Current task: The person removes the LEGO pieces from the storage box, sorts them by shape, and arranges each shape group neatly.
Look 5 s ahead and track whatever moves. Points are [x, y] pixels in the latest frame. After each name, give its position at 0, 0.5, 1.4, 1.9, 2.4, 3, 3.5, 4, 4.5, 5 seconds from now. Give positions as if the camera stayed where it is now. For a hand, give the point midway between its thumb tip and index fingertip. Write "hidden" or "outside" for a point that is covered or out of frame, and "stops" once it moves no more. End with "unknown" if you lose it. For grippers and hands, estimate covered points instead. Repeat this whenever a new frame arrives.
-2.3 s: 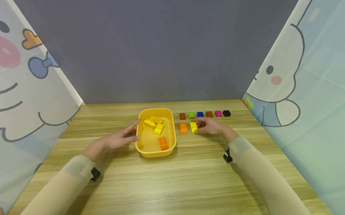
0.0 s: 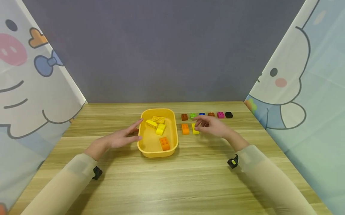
yellow rectangular LEGO brick: [151, 124] [151, 124] [151, 123] [151, 127] [152, 130] [152, 128] [157, 120] [179, 119] [194, 121] [204, 119]
right hand: [194, 126] [163, 120] [150, 125] [150, 128] [150, 131] [150, 130] [154, 122] [174, 120] [191, 122] [204, 121]

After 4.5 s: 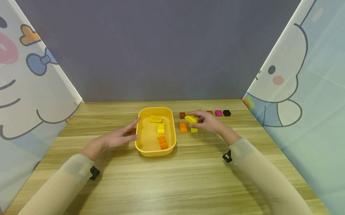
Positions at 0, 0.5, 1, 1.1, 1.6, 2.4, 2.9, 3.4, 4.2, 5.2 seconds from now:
yellow rectangular LEGO brick: [191, 120] [202, 118] [206, 120] [206, 120] [205, 123] [204, 126] stops
right hand: [188, 121] [202, 120] [206, 121] [206, 121] [205, 124] [203, 127] [204, 126] [194, 121] [157, 134] [157, 142]

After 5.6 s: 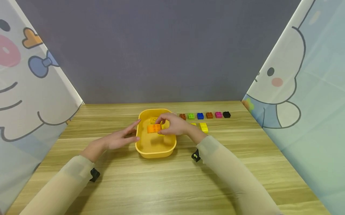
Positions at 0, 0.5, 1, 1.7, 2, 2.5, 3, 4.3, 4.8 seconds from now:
orange rectangular LEGO brick: [154, 128] [177, 120] [196, 123] [212, 121] [215, 122] [215, 126] [214, 127] hidden [214, 127]
right hand: [155, 130] [174, 122] [194, 125] [213, 122] [216, 123] [216, 127] [215, 128] [192, 120] [161, 124]

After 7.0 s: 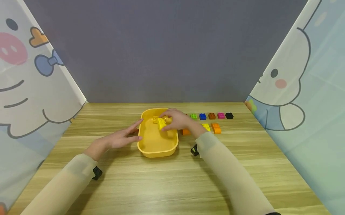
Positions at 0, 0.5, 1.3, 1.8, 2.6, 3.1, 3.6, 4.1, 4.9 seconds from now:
yellow rectangular LEGO brick: [162, 124] [182, 118] [224, 122] [228, 126] stops
right hand: [159, 125] [180, 119] [224, 123] [229, 127] [227, 128] [229, 125] [201, 120] [166, 119] [155, 123]

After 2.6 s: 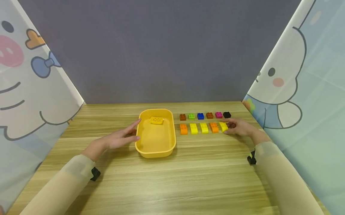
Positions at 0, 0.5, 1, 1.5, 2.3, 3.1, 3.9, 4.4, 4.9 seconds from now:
yellow rectangular LEGO brick: [157, 121] [157, 121] [157, 121] [157, 121] [156, 121] [153, 123] [171, 120] [184, 122] [195, 121]
right hand: [224, 128] [227, 124] [198, 119] [164, 119] [153, 123] [151, 124] [171, 123] [183, 123] [195, 122]

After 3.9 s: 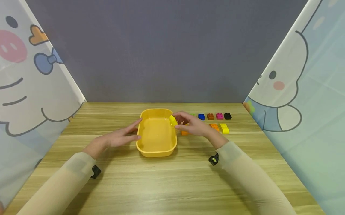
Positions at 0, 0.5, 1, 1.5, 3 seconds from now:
yellow rectangular LEGO brick: [173, 121] [185, 123] [196, 122] [228, 118] [234, 127]
right hand: [173, 123] [184, 124] [197, 123] [228, 120] [235, 127]

